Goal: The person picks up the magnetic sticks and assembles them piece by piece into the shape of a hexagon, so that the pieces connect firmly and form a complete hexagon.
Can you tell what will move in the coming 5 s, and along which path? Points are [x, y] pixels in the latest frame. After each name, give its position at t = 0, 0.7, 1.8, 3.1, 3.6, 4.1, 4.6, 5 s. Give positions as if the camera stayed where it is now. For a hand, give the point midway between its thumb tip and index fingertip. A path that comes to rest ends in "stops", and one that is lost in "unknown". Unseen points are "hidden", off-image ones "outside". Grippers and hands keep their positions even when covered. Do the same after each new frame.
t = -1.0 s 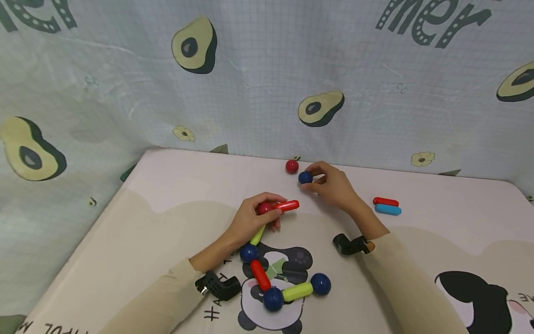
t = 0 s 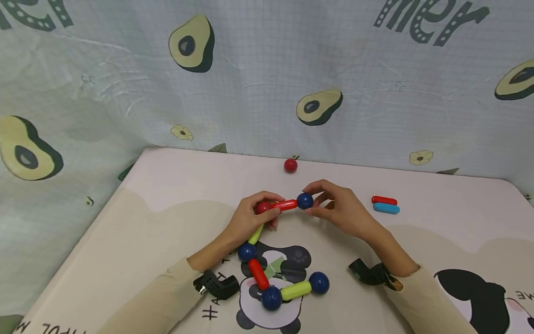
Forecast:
light blue magnetic stick: [386, 209] [386, 209] [387, 208] [346, 214] [328, 212] [321, 208] stops
left hand: [278, 205] [280, 206] [284, 202] [287, 198] [289, 199] [300, 198] [309, 203] [310, 204]
right hand: [302, 202] [306, 202] [385, 211] [346, 217] [328, 214] [321, 210] [320, 207] [358, 201]

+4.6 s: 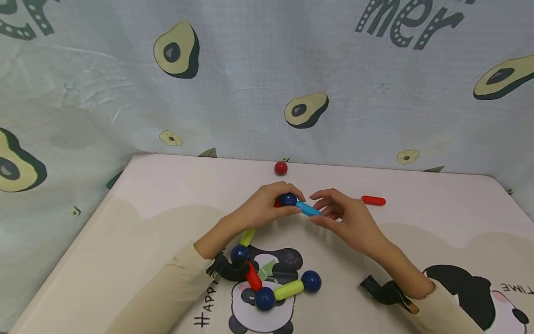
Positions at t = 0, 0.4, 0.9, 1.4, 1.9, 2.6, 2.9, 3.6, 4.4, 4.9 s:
dark blue magnetic ball: [288, 199] [288, 200] [290, 203] [291, 205] stops
light blue magnetic stick: [308, 210] [308, 211] [309, 214] [310, 218] [310, 220] [310, 221] stops
red magnetic ball: [281, 168] [281, 168] [281, 168] [281, 168] [281, 168] [281, 168] [281, 173] [337, 213] [326, 237] [323, 241]
left hand: [298, 205] [299, 207] [299, 209] [300, 211] [301, 211] [302, 213] [301, 212] [301, 212] [301, 212] [302, 217]
right hand: [309, 209] [346, 202] [376, 199] [373, 194] [302, 174] [278, 173] [276, 175] [330, 215] [320, 237] [318, 236]

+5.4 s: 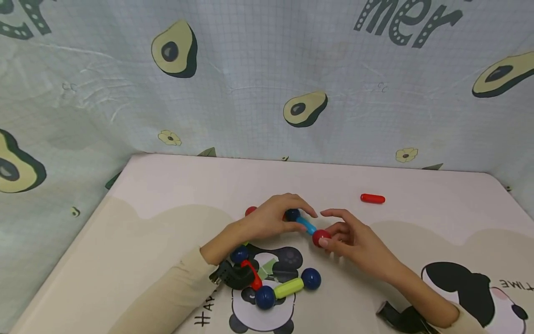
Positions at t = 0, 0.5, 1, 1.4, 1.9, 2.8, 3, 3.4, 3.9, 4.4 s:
red magnetic ball: [321, 238] [321, 237] [321, 238] [322, 238] [322, 238] [323, 237] [322, 237] [322, 236] [321, 234] [318, 227]
red magnetic stick: [372, 199] [372, 199] [372, 199] [372, 199] [369, 206] [343, 259] [336, 265] [329, 263] [328, 260] [320, 252]
chain of magnetic sticks and balls: [248, 253] [250, 264] [250, 265] [250, 265] [250, 265] [250, 265] [250, 266] [249, 265] [245, 249] [247, 254]
left hand: [307, 224] [319, 239] [317, 238] [318, 239] [320, 241] [319, 231] [318, 232] [317, 232] [308, 255] [297, 286]
right hand: [318, 228] [321, 226] [357, 203] [370, 203] [361, 202] [336, 241] [330, 243] [324, 241] [322, 240] [318, 231]

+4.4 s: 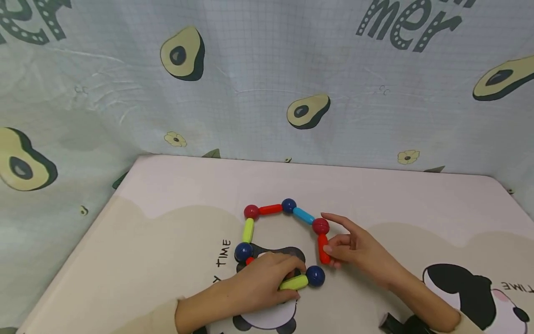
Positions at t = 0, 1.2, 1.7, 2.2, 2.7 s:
dark blue magnetic ball: [289, 206] [296, 212] [303, 214] [311, 214] [310, 215]
light blue magnetic stick: [304, 215] [307, 227] [313, 230] [321, 231] [320, 232]
red magnetic ball: [320, 226] [320, 244] [328, 249] [335, 252] [335, 252]
red magnetic stick: [324, 249] [317, 266] [321, 269] [327, 270] [327, 270]
chain of magnetic sticks and balls: [250, 252] [254, 257] [256, 256] stops
left hand: [300, 284] [258, 266] [251, 257] stops
right hand: [321, 231] [319, 243] [317, 255] [323, 256] [323, 256]

